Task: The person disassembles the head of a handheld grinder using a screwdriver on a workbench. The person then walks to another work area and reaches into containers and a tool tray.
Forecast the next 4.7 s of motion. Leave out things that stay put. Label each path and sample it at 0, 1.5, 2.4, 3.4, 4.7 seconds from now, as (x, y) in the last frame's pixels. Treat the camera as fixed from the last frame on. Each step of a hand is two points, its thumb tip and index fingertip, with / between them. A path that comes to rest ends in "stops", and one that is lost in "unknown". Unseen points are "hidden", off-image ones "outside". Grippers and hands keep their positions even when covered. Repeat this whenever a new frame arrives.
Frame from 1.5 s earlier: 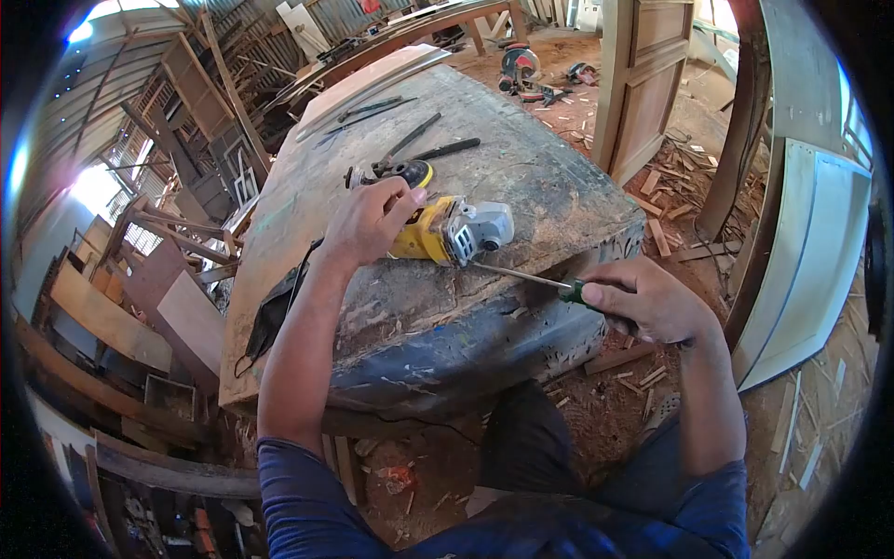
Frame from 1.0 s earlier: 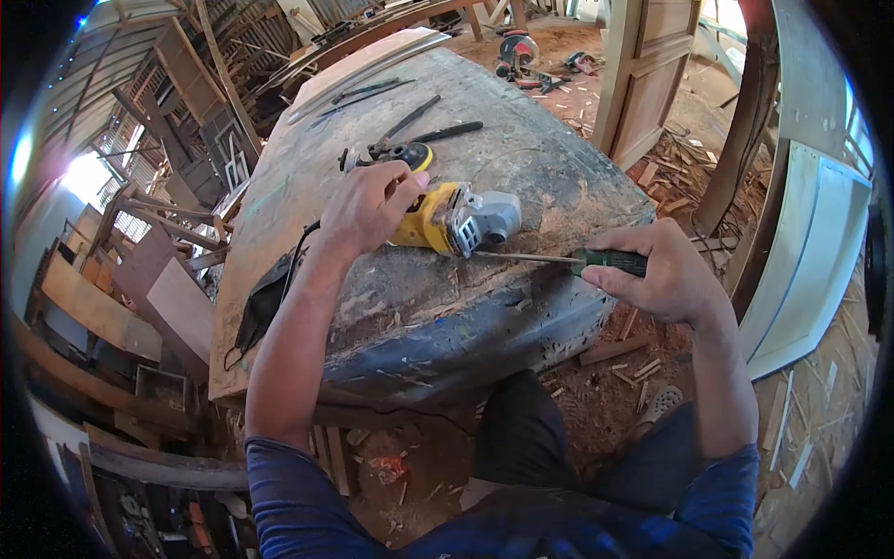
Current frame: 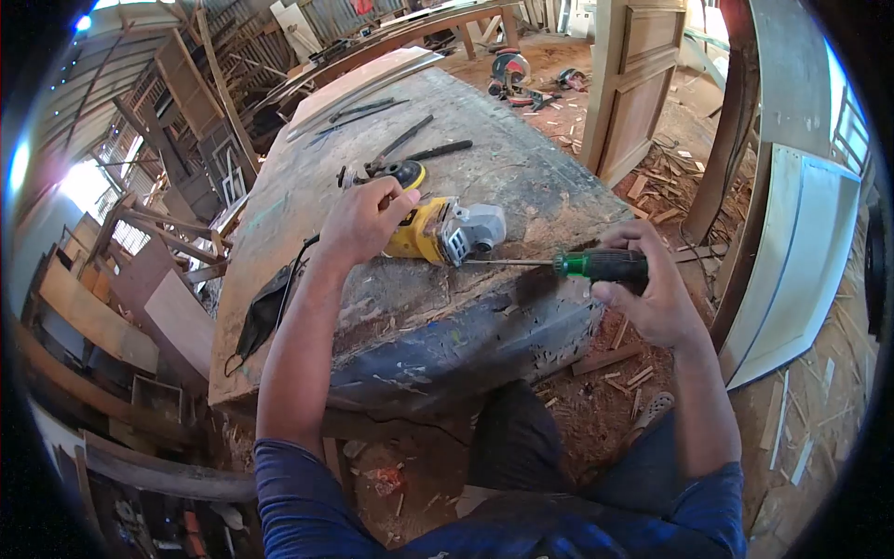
right hand: (599, 275)/(612, 253) (608, 255)/(612, 231) (601, 248)/(605, 230) (612, 238)/(611, 240) (612, 272)/(615, 246)

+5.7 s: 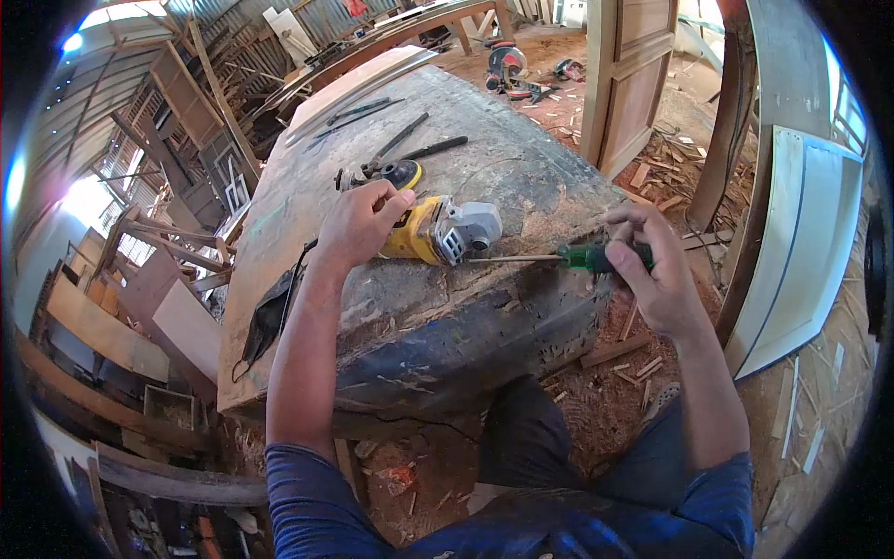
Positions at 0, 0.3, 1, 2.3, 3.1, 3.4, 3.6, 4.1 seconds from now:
green and black screwdriver: (567, 257) (566, 255) (568, 253) (574, 262) (640, 229) (627, 216) (620, 205) (473, 180)
left hand: (408, 195)/(388, 214) (410, 196)/(394, 211) (409, 196)/(395, 211) (455, 276)/(458, 265) (400, 182)/(395, 168) (390, 204)/(386, 195) (350, 237)/(331, 208) (354, 314)/(330, 281)
right hand: (606, 254)/(613, 222) (603, 257)/(611, 236) (605, 257)/(611, 223) (603, 267)/(609, 213) (671, 226)/(671, 206) (652, 221)/(653, 211) (644, 223)/(648, 207) (504, 199)/(501, 181)

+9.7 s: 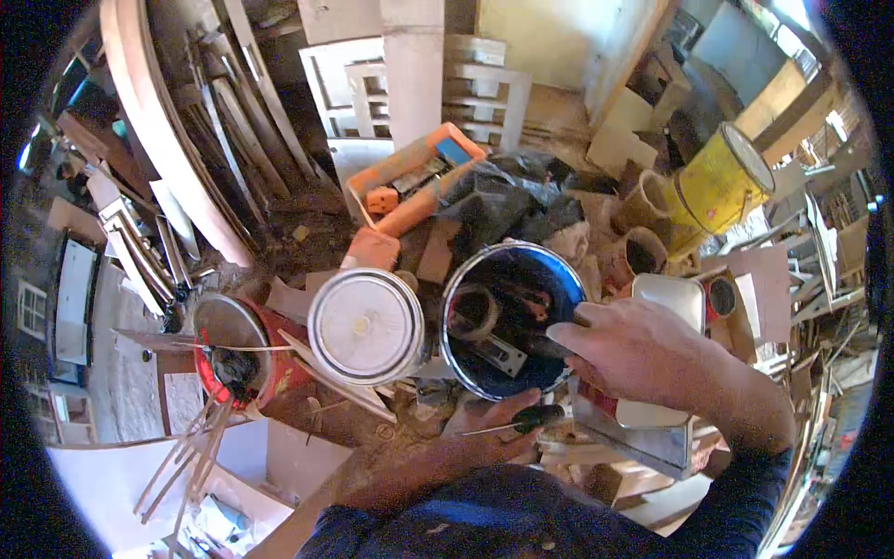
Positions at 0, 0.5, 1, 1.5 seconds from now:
green and black screwdriver: (517, 422) (537, 410) (526, 410) (528, 409)
dark metal hand tool: (542, 344) (532, 280) stops
orange plastic tool tray: (415, 177) (415, 177) (411, 179) (433, 151)
left hand: (526, 438)/(537, 423) (542, 432)/(553, 408) (533, 428)/(549, 389) (541, 420)/(547, 381)
right hand: (583, 363)/(580, 344) (489, 228)/(495, 218) (433, 203)/(438, 201) (460, 195)/(461, 187)

